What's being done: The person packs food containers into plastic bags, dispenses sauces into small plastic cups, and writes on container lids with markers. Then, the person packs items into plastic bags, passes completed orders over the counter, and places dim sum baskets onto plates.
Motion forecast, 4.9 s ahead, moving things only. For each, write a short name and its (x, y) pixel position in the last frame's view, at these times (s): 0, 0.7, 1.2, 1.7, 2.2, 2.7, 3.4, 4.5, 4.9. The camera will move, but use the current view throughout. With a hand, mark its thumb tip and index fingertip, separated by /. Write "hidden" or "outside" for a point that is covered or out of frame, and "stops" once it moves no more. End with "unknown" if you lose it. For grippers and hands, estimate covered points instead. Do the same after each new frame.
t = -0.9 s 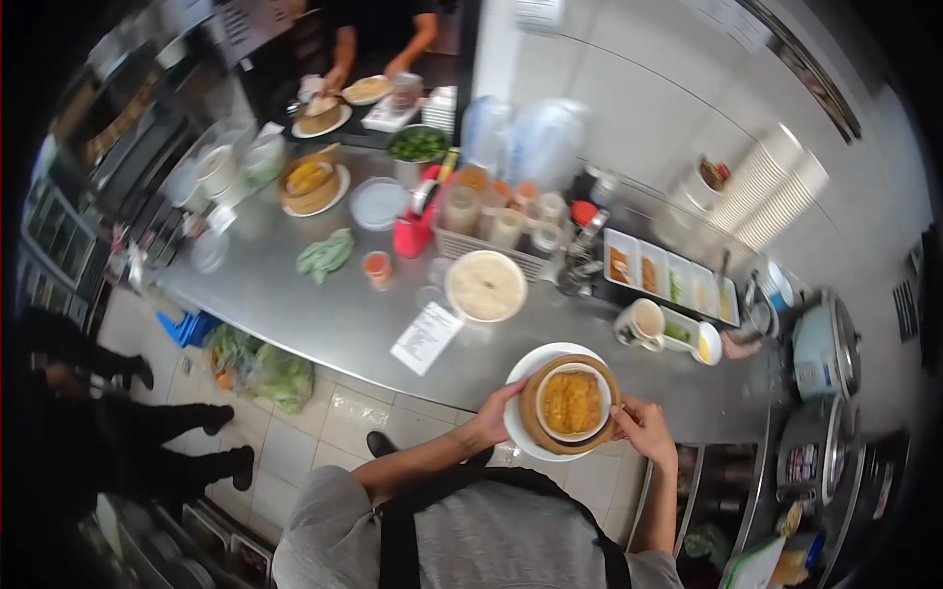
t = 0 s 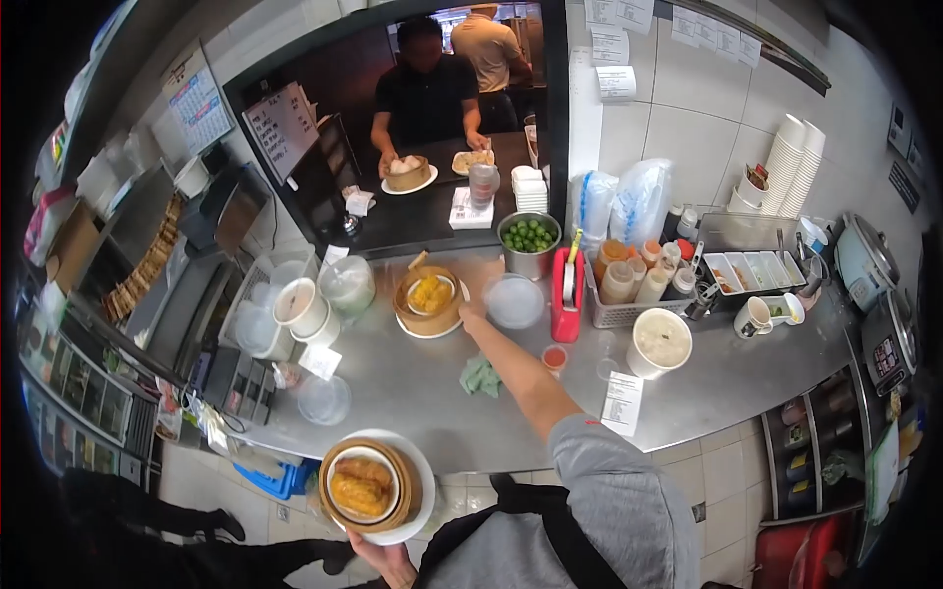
bamboo steamer of bean curd rolls on white plate: (368, 486) (317, 393) (338, 338) (355, 305) (389, 266) (403, 244) (405, 224) stops
bamboo steamer of yellow dumplings on white plate: (430, 299) (430, 299) (421, 232) (424, 212) (405, 153) stops
long strip of order receipts: (613, 44) (613, 44) (613, 44) (613, 44) (613, 44) (613, 44) (613, 44) (556, 167) (522, 189)
small order ticket: (685, 27) (685, 27) (685, 27) (685, 27) (685, 27) (685, 27) (685, 27) (634, 16) (657, 10)
left hand: (348, 519)/(357, 496) (291, 415)/(304, 402) (308, 351)/(323, 341) (328, 317)/(344, 307) (358, 277)/(373, 266) (375, 257)/(389, 248) (374, 243)/(384, 249) (564, 145)/(547, 106) (510, 169)/(510, 152)
right hand: (464, 303)/(466, 302) (457, 300)/(452, 290) (440, 233)/(437, 226) (440, 204)/(444, 206) (430, 189)/(432, 185) (630, 262)/(630, 250) (630, 95)/(630, 94) (643, 17)/(665, 17) (649, 12)/(648, 16)

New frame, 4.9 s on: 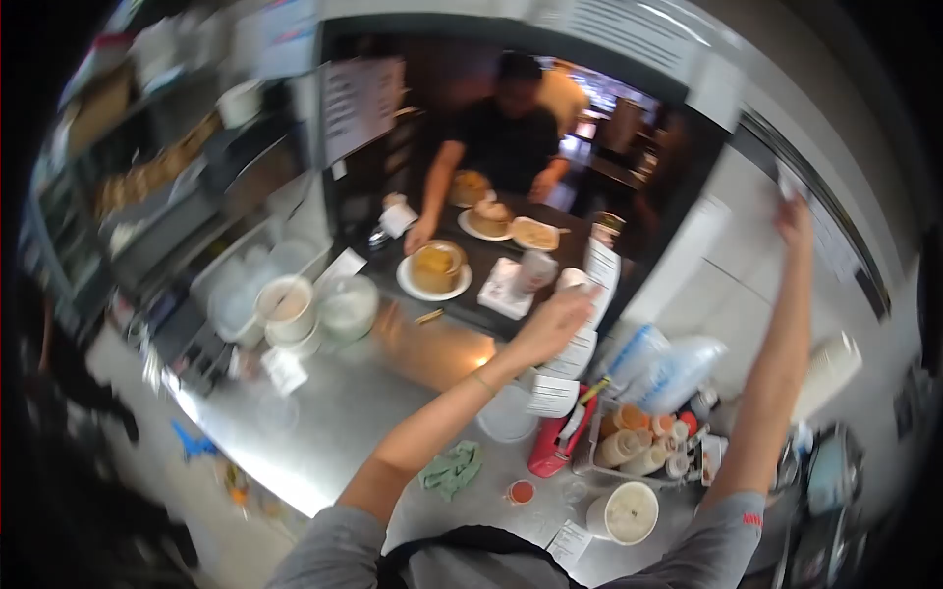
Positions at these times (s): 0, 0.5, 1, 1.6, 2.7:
long strip of order receipts: (582, 324) (496, 319) (395, 305) (400, 258) (341, 275)
small order ticket: (790, 184) (472, 279) hidden hidden hidden
left hand: (592, 318)/(599, 293) (468, 311)/(469, 296) (370, 302)/(355, 279) (356, 315)/(356, 314) (322, 400)/(323, 389)
right hand: (790, 191)/(786, 194) (481, 303)/(504, 264) (392, 287)/(386, 278) (391, 244)/(376, 238) (336, 269)/(328, 265)

